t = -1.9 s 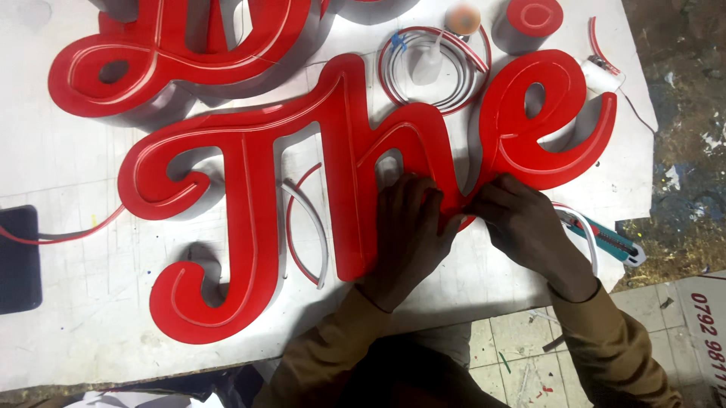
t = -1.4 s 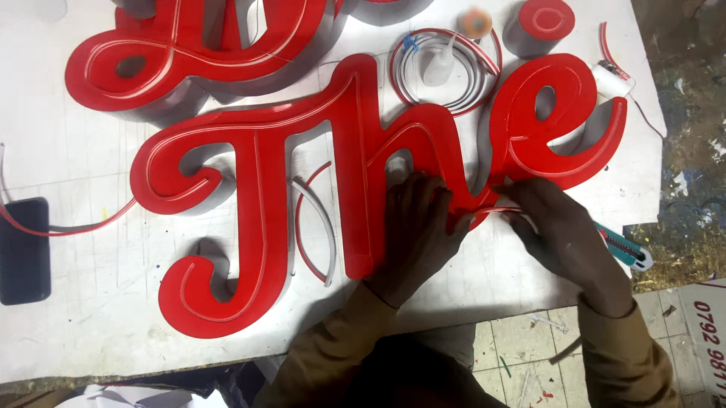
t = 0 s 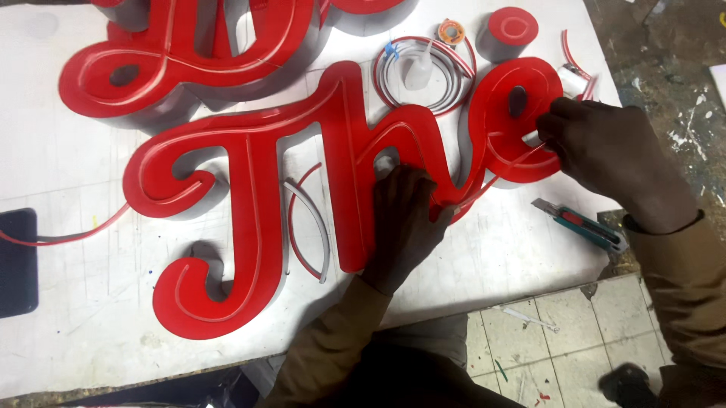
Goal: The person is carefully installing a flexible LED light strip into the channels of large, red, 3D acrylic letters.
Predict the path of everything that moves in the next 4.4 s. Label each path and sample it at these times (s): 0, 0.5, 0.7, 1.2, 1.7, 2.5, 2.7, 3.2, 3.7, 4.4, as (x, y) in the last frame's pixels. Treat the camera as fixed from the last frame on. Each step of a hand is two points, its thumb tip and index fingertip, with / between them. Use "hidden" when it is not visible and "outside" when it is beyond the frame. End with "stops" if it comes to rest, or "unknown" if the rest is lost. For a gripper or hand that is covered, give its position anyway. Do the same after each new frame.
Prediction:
red flexible LED strip: (524, 156) (507, 120) (491, 100) (501, 89) (502, 90) (500, 92) (500, 93) (500, 91) (502, 93) (497, 96)
left hand: (450, 204)/(430, 194) (451, 204)/(430, 192) (451, 209)/(434, 191) (453, 207)/(435, 190) (450, 208)/(435, 189) (443, 200)/(435, 193) (444, 200)/(435, 193) (446, 202)/(437, 186) (457, 173)/(469, 174) (478, 170)/(480, 162)
right hand: (554, 135)/(558, 141) (530, 92)/(523, 86) (496, 128)/(495, 117) (485, 190)/(475, 188) (479, 190)/(468, 188) (474, 195)/(467, 201) (473, 194)/(468, 201) (475, 205)/(464, 202) stops

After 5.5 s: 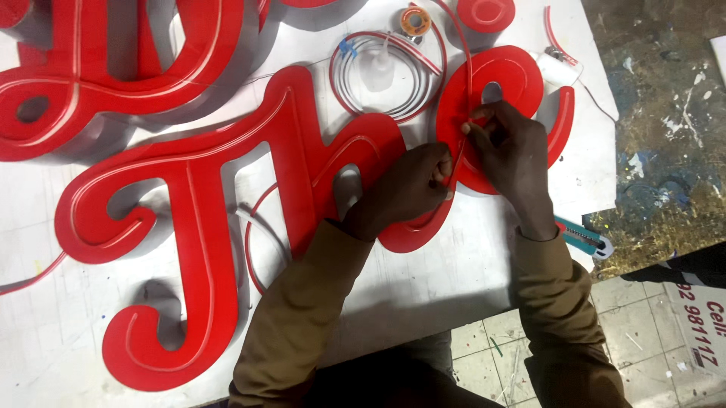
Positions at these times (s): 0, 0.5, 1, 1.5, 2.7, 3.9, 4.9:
red flexible LED strip: (470, 96) (469, 90) (467, 85) (466, 83) (463, 85) (449, 86) (451, 83)
left hand: (442, 185)/(445, 179) (450, 175)/(446, 182) (453, 175)/(449, 181) (454, 168)/(451, 170) (452, 172)/(452, 169) (453, 167)/(459, 157) (459, 166)/(466, 148)
right hand: (467, 123)/(474, 116) (470, 131)/(471, 125) (466, 144)/(465, 136) (467, 142)/(464, 137) (461, 128)/(472, 116) (457, 113)/(458, 86) (457, 118)/(457, 95)

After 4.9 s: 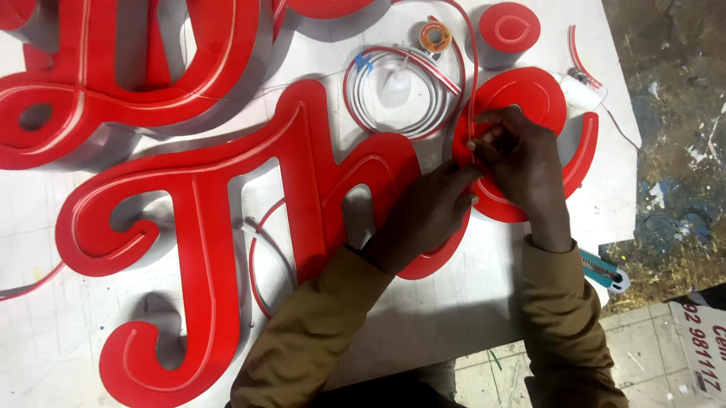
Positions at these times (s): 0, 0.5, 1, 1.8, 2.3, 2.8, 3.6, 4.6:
red flexible LED strip: (472, 108) (473, 116) (477, 119) (480, 119) (486, 110) (489, 105) (495, 98) (495, 99)
left hand: (475, 194)/(483, 175) (473, 197)/(481, 183) (477, 200)/(479, 194) (470, 196)/(477, 184) (470, 194)/(474, 191) (470, 195)/(471, 197) (478, 134)/(493, 115) (477, 131)/(484, 115)
right hand: (475, 143)/(477, 120) (492, 137)/(471, 125) (521, 122)/(479, 113) (509, 118)/(484, 109) (518, 87)/(492, 76) (534, 90)/(515, 85) (523, 91)/(510, 84) (523, 88)/(513, 86)

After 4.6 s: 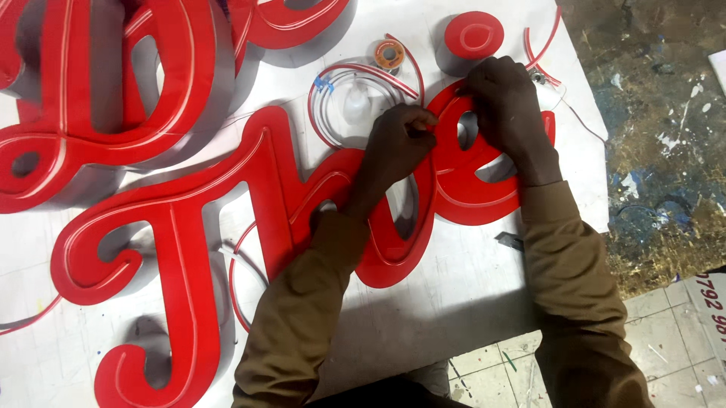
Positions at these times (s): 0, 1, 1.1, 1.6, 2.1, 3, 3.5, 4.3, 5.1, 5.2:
red flexible LED strip: (446, 105) (447, 103) (448, 101) (452, 97) (459, 92) stops
left hand: (432, 138)/(438, 122) (432, 121)/(438, 130) (433, 120)/(443, 123) (439, 120)/(447, 114) (437, 121)/(447, 104) (441, 123)/(450, 101) (441, 121)/(452, 101) (442, 119)/(457, 98) (486, 169)/(523, 138) (507, 170)/(543, 147)
right hand: (473, 92)/(461, 91) (467, 89)/(460, 90) (469, 88)/(461, 89) (471, 89)/(459, 90) (509, 80)/(497, 73) (513, 93)/(490, 84) (511, 94)/(490, 87) (512, 94)/(490, 89) (501, 95)/(487, 91) (503, 92)/(487, 88)

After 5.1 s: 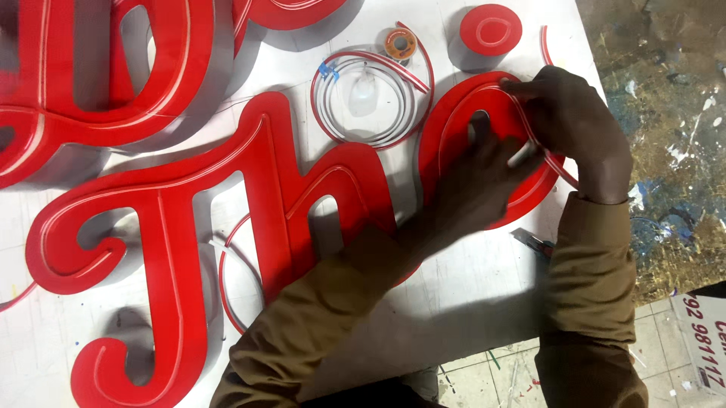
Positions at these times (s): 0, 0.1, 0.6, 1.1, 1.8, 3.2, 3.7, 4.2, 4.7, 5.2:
left hand: (497, 173)/(540, 144) (519, 176)/(560, 155) (567, 206)/(535, 156) (492, 158)/(501, 153) (476, 165)/(484, 148) (459, 165)/(483, 158) (462, 162)/(482, 160) (463, 163)/(483, 162) (455, 169)/(479, 161) (456, 166)/(461, 173)
right hand: (517, 96)/(502, 91) (519, 93)/(502, 87) (522, 98)/(503, 89) (532, 99)/(505, 86) (512, 93)/(520, 99) (521, 107)/(517, 101) stops

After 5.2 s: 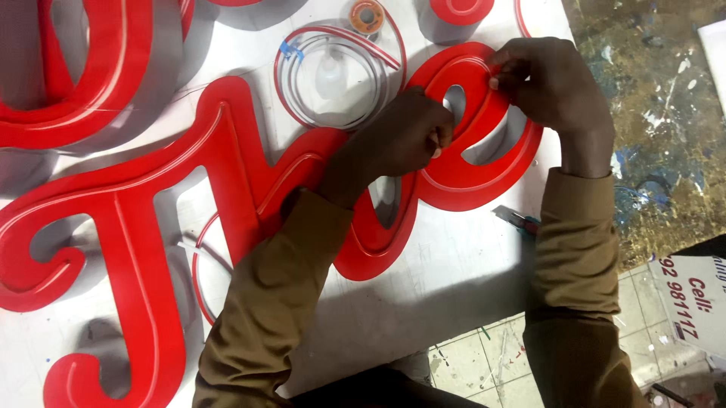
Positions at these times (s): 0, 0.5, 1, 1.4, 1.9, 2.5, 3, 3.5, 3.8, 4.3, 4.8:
red flexible LED strip: (451, 62) (449, 63) (450, 64) (449, 66) (446, 70) (440, 75) (440, 80) (438, 86) (439, 87) (441, 85) (442, 81)
left hand: (433, 147)/(438, 154) (436, 151)/(435, 159) (434, 150)/(463, 137) (436, 154)/(458, 138) (435, 156)/(446, 148) (430, 158)/(434, 162) (430, 150)/(427, 167) (437, 165)/(446, 159) (433, 158)/(443, 161) (433, 155)/(445, 156) (416, 156)/(444, 156)
right hand: (498, 81)/(492, 74) (497, 82)/(495, 75) (494, 96)/(487, 78) (485, 116)/(482, 116) (479, 143)/(469, 135) (477, 156)/(462, 137) (467, 163)/(460, 139) (465, 163)/(461, 139) (468, 161)/(462, 140) (468, 163)/(463, 142) (507, 107)/(512, 74)

